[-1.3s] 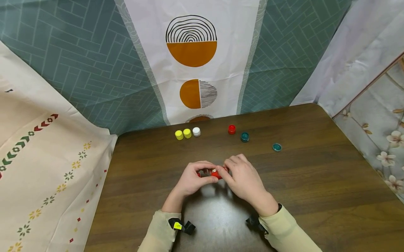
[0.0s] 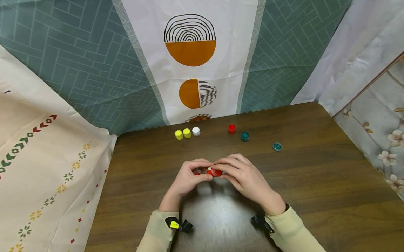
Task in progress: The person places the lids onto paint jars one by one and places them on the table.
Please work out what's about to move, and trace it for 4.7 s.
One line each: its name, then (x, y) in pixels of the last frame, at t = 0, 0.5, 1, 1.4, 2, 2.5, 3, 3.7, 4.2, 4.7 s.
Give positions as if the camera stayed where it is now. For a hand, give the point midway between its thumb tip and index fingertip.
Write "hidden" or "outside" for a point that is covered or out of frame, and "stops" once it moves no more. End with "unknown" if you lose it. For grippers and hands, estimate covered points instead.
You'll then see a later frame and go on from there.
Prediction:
dark red paint jar with label: (211, 172) (212, 172) (212, 170) (211, 169) (213, 167) (213, 168) (210, 167) (191, 163) (178, 154) (175, 146)
red jar lid: (217, 172) (218, 171) (219, 169) (219, 167) (220, 165) (220, 166) (215, 167) (191, 161) (177, 151) (174, 144)
left hand: (213, 172) (212, 174) (212, 173) (213, 172) (215, 169) (215, 169) (213, 168) (190, 162) (178, 152) (175, 145)
right hand: (214, 173) (215, 173) (216, 171) (215, 169) (216, 167) (217, 168) (216, 168) (228, 165) (228, 166) (222, 172)

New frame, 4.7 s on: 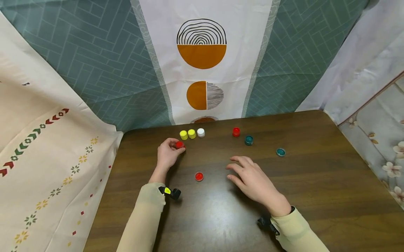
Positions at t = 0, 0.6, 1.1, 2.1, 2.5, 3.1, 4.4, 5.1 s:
bright red paint jar: (236, 132) (236, 132) (236, 132) (236, 132) (236, 132) (236, 132) (237, 133) (215, 126)
left hand: (180, 145) (182, 144) (182, 143) (182, 134) (220, 131) (232, 134) (236, 132) (215, 125)
right hand: (226, 174) (224, 177) (225, 178) (239, 174) (251, 170) (251, 170) unknown

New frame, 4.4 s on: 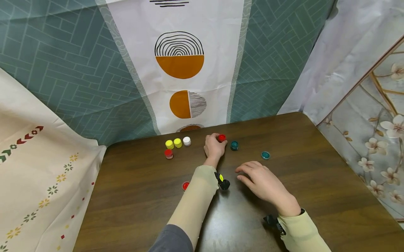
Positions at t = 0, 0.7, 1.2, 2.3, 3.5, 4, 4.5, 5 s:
bright red paint jar: (222, 139) (198, 134) (172, 156) (160, 161) (165, 162) (165, 163) (168, 163) (169, 163)
red jar lid: (186, 185) (186, 185) (186, 185) (186, 185) (186, 186) (194, 185) (200, 180) (206, 175)
left hand: (221, 138) (199, 132) (173, 156) (159, 162) (163, 164) (165, 163) (167, 163) (168, 163)

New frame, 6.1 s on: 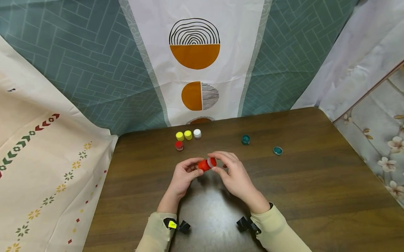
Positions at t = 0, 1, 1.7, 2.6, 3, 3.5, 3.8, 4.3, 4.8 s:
red jar lid: (212, 162) (210, 167) (211, 168) (209, 166) (209, 167) (209, 169) stops
right hand: (208, 163) (208, 168) (208, 170) (208, 166) (207, 168) (206, 169) (206, 171) (213, 173) (211, 167)

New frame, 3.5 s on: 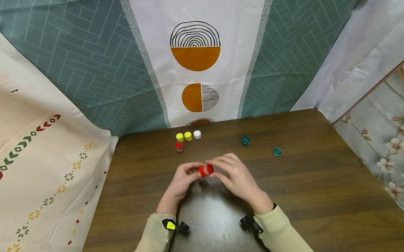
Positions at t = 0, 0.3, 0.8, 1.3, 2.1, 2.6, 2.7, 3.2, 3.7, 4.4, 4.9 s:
red jar lid: (209, 169) (210, 170) (211, 172) (211, 171) (210, 172) (210, 172) (211, 171) (211, 172) (213, 170) (211, 170) (199, 162)
left hand: (202, 170) (204, 172) (207, 173) (205, 171) (202, 171) (204, 173) (206, 173) (204, 172) (209, 174) (211, 171) (202, 165)
right hand: (206, 170) (206, 172) (213, 173) (211, 167) (208, 172) (206, 172) (207, 172) (205, 173) (207, 173) (207, 171) (218, 165)

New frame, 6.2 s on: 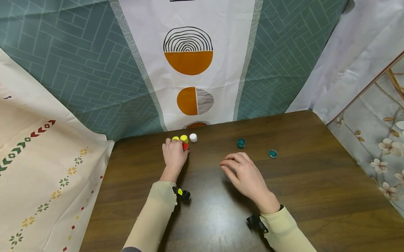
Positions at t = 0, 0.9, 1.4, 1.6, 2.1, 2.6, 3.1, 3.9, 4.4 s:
dark green paint jar: (241, 143) (241, 143) (241, 144) (240, 144) (223, 147) (206, 159) (207, 160) (213, 166) (213, 167)
dark green jar lid: (273, 153) (273, 153) (273, 153) (273, 153) (273, 153) (273, 154) (271, 155) (225, 160) (220, 165)
left hand: (183, 148) (236, 144) (240, 143) (239, 143) (225, 147) (205, 159) (205, 161) (212, 165) (213, 168)
right hand: (220, 167) (249, 159) (250, 161) (250, 161) (268, 156) (269, 153) (266, 155) (221, 158) (217, 165)

